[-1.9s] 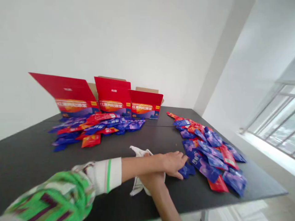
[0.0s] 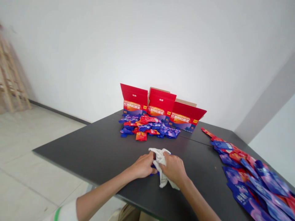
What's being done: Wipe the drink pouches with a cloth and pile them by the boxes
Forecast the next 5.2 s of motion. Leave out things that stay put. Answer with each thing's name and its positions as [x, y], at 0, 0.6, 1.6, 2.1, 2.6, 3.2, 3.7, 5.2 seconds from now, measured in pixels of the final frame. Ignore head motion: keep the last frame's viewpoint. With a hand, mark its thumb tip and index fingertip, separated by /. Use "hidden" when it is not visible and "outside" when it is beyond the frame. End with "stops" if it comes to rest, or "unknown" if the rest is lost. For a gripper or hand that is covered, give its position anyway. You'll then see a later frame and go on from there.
white cloth: [162, 166] [161, 168] [165, 163] [168, 161] [171, 161] [175, 158] [169, 159] [169, 156]
blue drink pouch: [154, 170] [154, 172] [158, 165] [161, 164] [162, 163] [166, 162] [163, 162] [162, 158]
left hand: [156, 173]/[156, 162] [155, 170]/[158, 156] [158, 167]/[161, 149] [159, 167]/[161, 148] [160, 167]/[162, 146] [161, 166]/[163, 146] [162, 165]/[165, 146] [156, 170]/[161, 173]
right hand: [162, 163]/[164, 158] [164, 162]/[165, 157] [167, 162]/[167, 157] [168, 161]/[169, 157] [170, 160]/[171, 155] [171, 158]/[173, 155] [170, 159]/[171, 155] [167, 159]/[168, 155]

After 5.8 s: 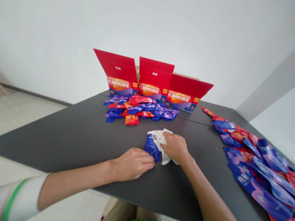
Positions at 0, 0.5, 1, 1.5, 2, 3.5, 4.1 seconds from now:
white cloth: [162, 144] [169, 140] [167, 141] [156, 151] [169, 141] [174, 164] [172, 156]
blue drink pouch: [148, 143] [143, 139] [150, 144] [146, 150] [155, 146] hidden hidden
right hand: [160, 147]/[160, 141] [169, 135]/[171, 133] [166, 136]/[168, 133] [159, 147]/[161, 142] [169, 141]/[171, 139] [170, 153]/[166, 140] [170, 147]/[172, 141]

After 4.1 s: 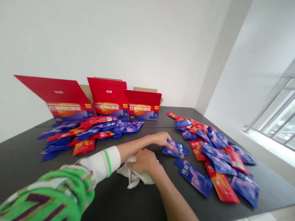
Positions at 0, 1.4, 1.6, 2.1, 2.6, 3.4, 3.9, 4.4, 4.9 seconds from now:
white cloth: [135, 173] [134, 160] [131, 161] [127, 170] [135, 161] [126, 168] [126, 164] [126, 162] [126, 161]
blue drink pouch: [175, 149] [118, 168] [118, 169] [116, 169] [118, 166] [113, 168] [114, 171] stops
left hand: [174, 150]/[168, 146] [118, 168]/[116, 170] [117, 168]/[116, 169] [116, 169]/[117, 169] [118, 168]/[116, 168] [117, 177]/[121, 158] [116, 180]/[122, 161] stops
right hand: [130, 164]/[134, 156] [132, 158]/[135, 154] [130, 159]/[134, 155] [128, 165]/[130, 159] [134, 158]/[138, 155] [123, 166]/[127, 158] [125, 162]/[128, 155] stops

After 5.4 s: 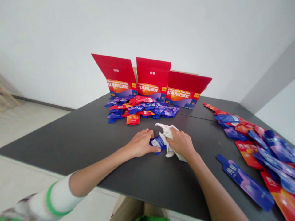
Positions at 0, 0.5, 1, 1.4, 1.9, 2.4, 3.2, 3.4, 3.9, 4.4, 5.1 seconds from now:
white cloth: [169, 140] [169, 137] [163, 143] [166, 140] [163, 146] [168, 142] [179, 137] [167, 141] [169, 139] [164, 145] [165, 144]
blue drink pouch: [159, 144] [159, 143] [158, 146] [157, 143] [157, 141] [158, 142] [162, 135] [157, 140] [160, 139] [156, 140] [156, 140]
left hand: [160, 150]/[155, 139] [160, 150]/[155, 139] [161, 149]/[159, 138] [161, 148]/[158, 137] [160, 149]/[161, 138] [161, 148]/[159, 138] [158, 139]/[158, 133] [160, 142]/[160, 137] [161, 143]/[161, 138] [160, 143]/[163, 135] [159, 143]/[160, 135]
right hand: [169, 137]/[171, 132] [168, 137]/[170, 134] [162, 142]/[163, 136] [166, 138]/[168, 134] [161, 143]/[161, 137] [166, 140]/[167, 135] [177, 131]/[180, 129] [166, 136]/[169, 132] [168, 137]/[170, 134] [165, 140]/[166, 135] [164, 140]/[166, 135]

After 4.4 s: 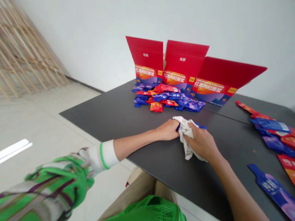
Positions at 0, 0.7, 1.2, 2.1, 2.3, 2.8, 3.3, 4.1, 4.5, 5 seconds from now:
white cloth: [187, 136] [188, 135] [191, 132] [209, 129] [205, 128] [193, 134] [196, 133] [194, 135] [190, 142] [205, 139]
blue drink pouch: [180, 129] [180, 129] [181, 132] [188, 117] [190, 128] [184, 134] [187, 135] [186, 130] [190, 129] [168, 82]
left hand: [183, 133]/[187, 126] [182, 132]/[184, 125] [183, 135]/[184, 128] [184, 117]/[187, 114] [184, 133]/[191, 137] [180, 136]/[189, 142] [180, 136]/[188, 141] [182, 132]/[184, 135] [183, 134]/[183, 137] [165, 88]/[164, 87]
right hand: [189, 132]/[190, 127] [188, 131]/[190, 127] [189, 130]/[191, 126] [209, 123]/[213, 124] [205, 122]/[207, 123] [195, 131]/[196, 128] [196, 132]/[198, 129] [192, 133]/[194, 128] [191, 137]/[191, 132] [206, 129]/[208, 129]

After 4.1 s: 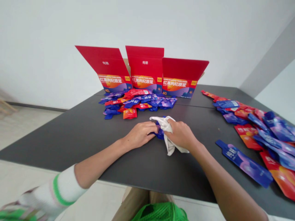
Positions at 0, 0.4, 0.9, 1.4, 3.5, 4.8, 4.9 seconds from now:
white cloth: [168, 133] [166, 140] [179, 132] [178, 132] [183, 122] [168, 129] [167, 133]
blue drink pouch: [159, 130] [163, 128] [129, 89] [117, 96] hidden hidden hidden
left hand: [156, 134]/[158, 135] [157, 135]/[158, 137] [128, 95]/[127, 94] [128, 101]/[126, 92] unknown
right hand: [165, 131]/[167, 125] [165, 135]/[166, 130] [178, 123]/[180, 123] [177, 124]/[178, 123] [180, 118]/[183, 115] [169, 127]/[171, 124] [168, 128]/[169, 124]

